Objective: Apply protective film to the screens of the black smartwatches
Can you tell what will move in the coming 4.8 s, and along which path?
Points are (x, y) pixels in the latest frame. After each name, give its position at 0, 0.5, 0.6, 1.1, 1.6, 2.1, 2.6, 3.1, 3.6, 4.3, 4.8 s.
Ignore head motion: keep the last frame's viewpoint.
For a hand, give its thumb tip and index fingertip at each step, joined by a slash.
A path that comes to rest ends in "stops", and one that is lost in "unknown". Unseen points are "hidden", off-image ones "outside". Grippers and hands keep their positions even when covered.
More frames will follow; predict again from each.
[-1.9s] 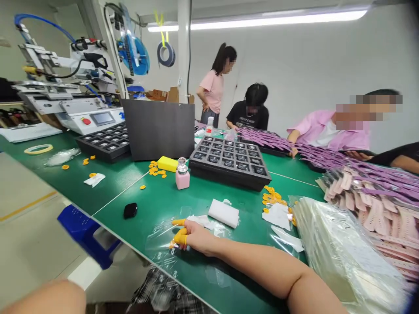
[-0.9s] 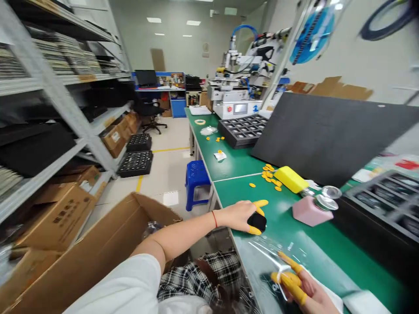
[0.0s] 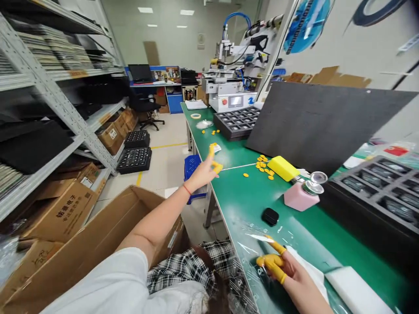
black smartwatch: (270, 216) (270, 216) (270, 216) (270, 216) (270, 216) (270, 223) stops
clear sheet of screen films: (259, 260) (254, 249) (258, 244) (269, 240) (260, 232) (259, 230) (258, 234) (260, 238) (255, 236) (254, 240) (252, 245)
small printed protective film: hidden hidden hidden hidden hidden hidden hidden (277, 222) (271, 224) stops
left hand: (219, 169)/(214, 150) (211, 198)/(210, 178) (228, 219)/(229, 192) (252, 232)/(252, 194) (238, 214)/(256, 220) (245, 225)/(252, 197) (248, 229)/(257, 201) (252, 230)/(267, 224) (250, 231)/(269, 241) (249, 234)/(263, 245) unknown
right hand: (267, 257)/(264, 246) (271, 250)/(269, 232) (275, 250)/(273, 230) (291, 241)/(290, 227) (267, 250)/(273, 218) (270, 232)/(275, 209) (274, 238)/(272, 238) (284, 217)/(285, 225) (278, 221)/(280, 229) (277, 221)/(278, 227) (274, 220)/(279, 226)

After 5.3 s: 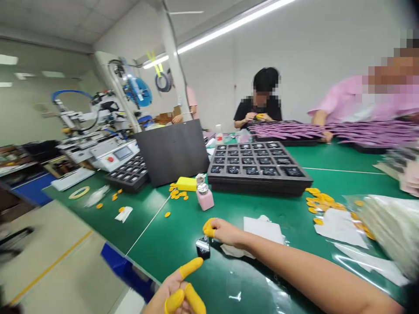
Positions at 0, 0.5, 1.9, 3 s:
small printed protective film: (205, 243) (204, 247) (205, 246) (210, 254)
left hand: (189, 289)/(203, 267) (193, 309)/(209, 275) (188, 271)/(192, 269) (189, 273)/(199, 277)

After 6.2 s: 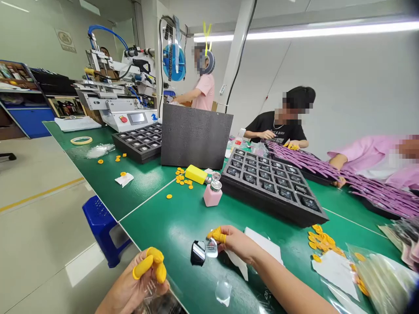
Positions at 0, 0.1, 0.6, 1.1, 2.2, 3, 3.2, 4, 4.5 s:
clear sheet of screen films: (160, 301) outside outside (170, 302) (180, 267) (181, 268) stops
small printed protective film: (211, 248) (211, 246) (203, 251) (201, 252) (201, 252) (200, 246) stops
left hand: (158, 256)/(163, 258) (161, 265)/(168, 267) (178, 278)/(195, 282) (175, 275)/(193, 284) (178, 260)/(198, 252) (179, 257)/(199, 253) (178, 261)/(199, 255) (177, 262)/(198, 257) (179, 258)/(198, 256)
right hand: (210, 234)/(210, 238) (210, 233)/(210, 237) (206, 237)/(209, 245) stops

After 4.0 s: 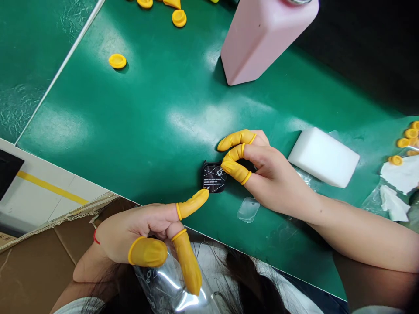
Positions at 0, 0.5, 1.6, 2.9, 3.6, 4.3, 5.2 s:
black smartwatch: (213, 176) (213, 176) (213, 176) (217, 186) hidden hidden hidden
clear sheet of screen films: (175, 284) (176, 283) (169, 290) (204, 270) (210, 224) (200, 190) (212, 304)
small printed protective film: (214, 176) (214, 177) (214, 174) (222, 194) hidden hidden hidden
left hand: (165, 254)/(212, 208) (165, 253)/(212, 199) (159, 253)/(210, 208) (229, 203)/(231, 183) (178, 123)/(216, 135) (167, 140)/(201, 139) (242, 295)/(209, 215)
right hand: (224, 162)/(230, 176) (223, 163)/(230, 176) (237, 147)/(226, 156) (218, 218)/(229, 188) unknown

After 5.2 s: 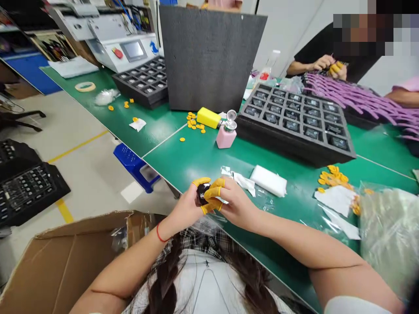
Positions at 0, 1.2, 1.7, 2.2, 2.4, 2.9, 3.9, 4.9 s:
clear sheet of screen films: (206, 223) (204, 243) (207, 235) (205, 237) (203, 235) (203, 235) (204, 235) (187, 228)
black smartwatch: (202, 193) (204, 204) (205, 207) (204, 207) (204, 205) (206, 206) (207, 207) (178, 159)
white sponge block: (268, 181) (212, 221) (275, 164) stops
white wiping cloth: (245, 183) (245, 183) (237, 176) (203, 206) (199, 211) (205, 214) (216, 213) (232, 194)
left hand: (218, 205)/(208, 181) (210, 223)/(208, 198) (210, 219)/(207, 198) (208, 221)/(208, 199) (207, 221)/(208, 198) (210, 219)/(208, 198) (210, 218)/(210, 198) (179, 210)/(181, 196)
right hand: (213, 195)/(211, 198) (217, 226)/(207, 209) (237, 180)/(232, 179) (207, 208)/(203, 207) (205, 213)/(201, 210) (213, 215)/(206, 216) (225, 216)/(215, 212) (176, 164)/(182, 149)

